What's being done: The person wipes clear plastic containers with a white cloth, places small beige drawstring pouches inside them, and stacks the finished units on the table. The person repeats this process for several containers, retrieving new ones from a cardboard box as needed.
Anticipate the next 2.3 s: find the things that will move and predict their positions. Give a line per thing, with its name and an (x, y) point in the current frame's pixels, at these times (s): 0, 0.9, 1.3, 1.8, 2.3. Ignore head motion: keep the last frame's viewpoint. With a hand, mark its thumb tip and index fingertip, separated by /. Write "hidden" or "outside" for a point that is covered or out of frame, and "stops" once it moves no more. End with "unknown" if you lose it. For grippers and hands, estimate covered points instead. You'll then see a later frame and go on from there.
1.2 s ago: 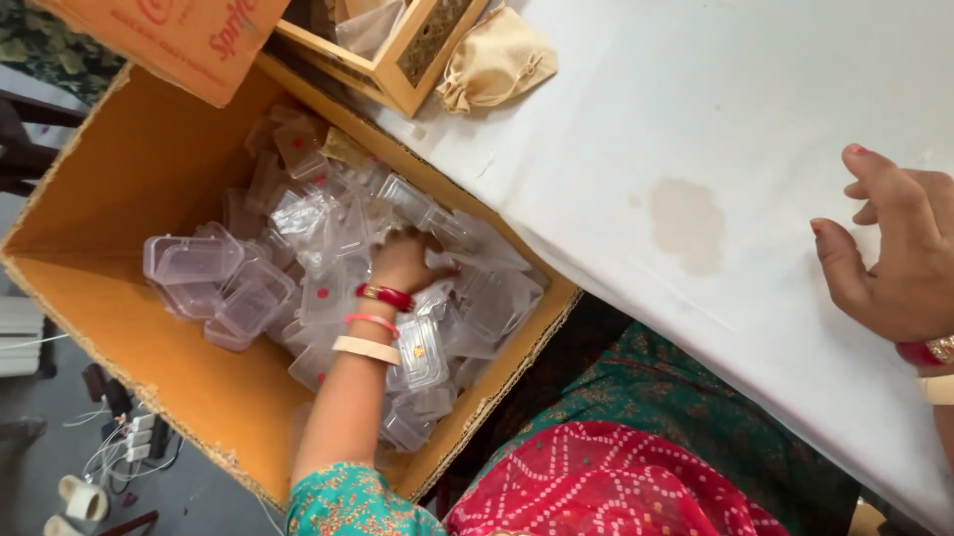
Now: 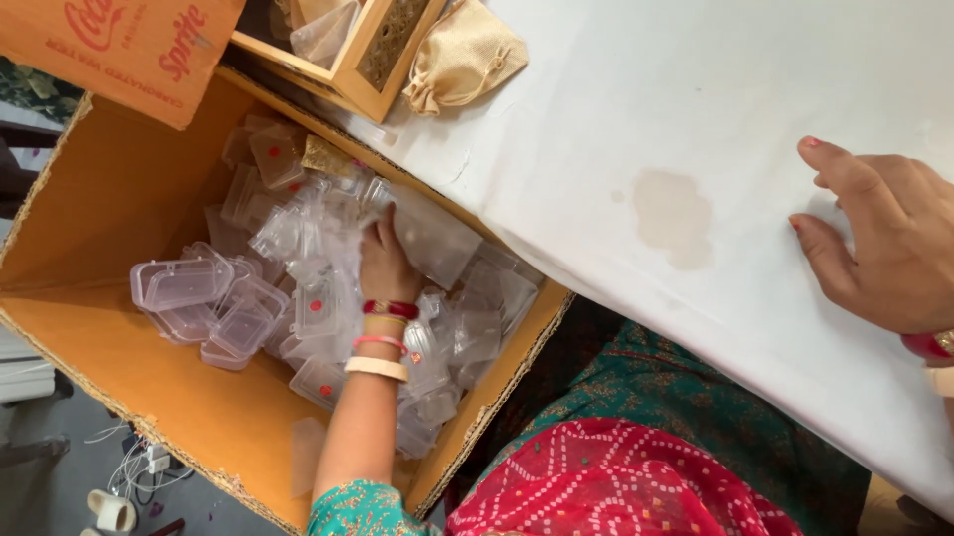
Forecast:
clear plastic container with red sticker: (432, 238) (526, 92) (683, 76) stops
plain clear plastic container: hidden (515, 196) (651, 138) outside outside
left hand: (418, 272)/(390, 206) (507, 182)/(500, 119) (642, 157)/(688, 35) outside outside
right hand: (808, 219)/(814, 147) (788, 223)/(790, 154) (811, 212)/(824, 138) outside (930, 189)/outside

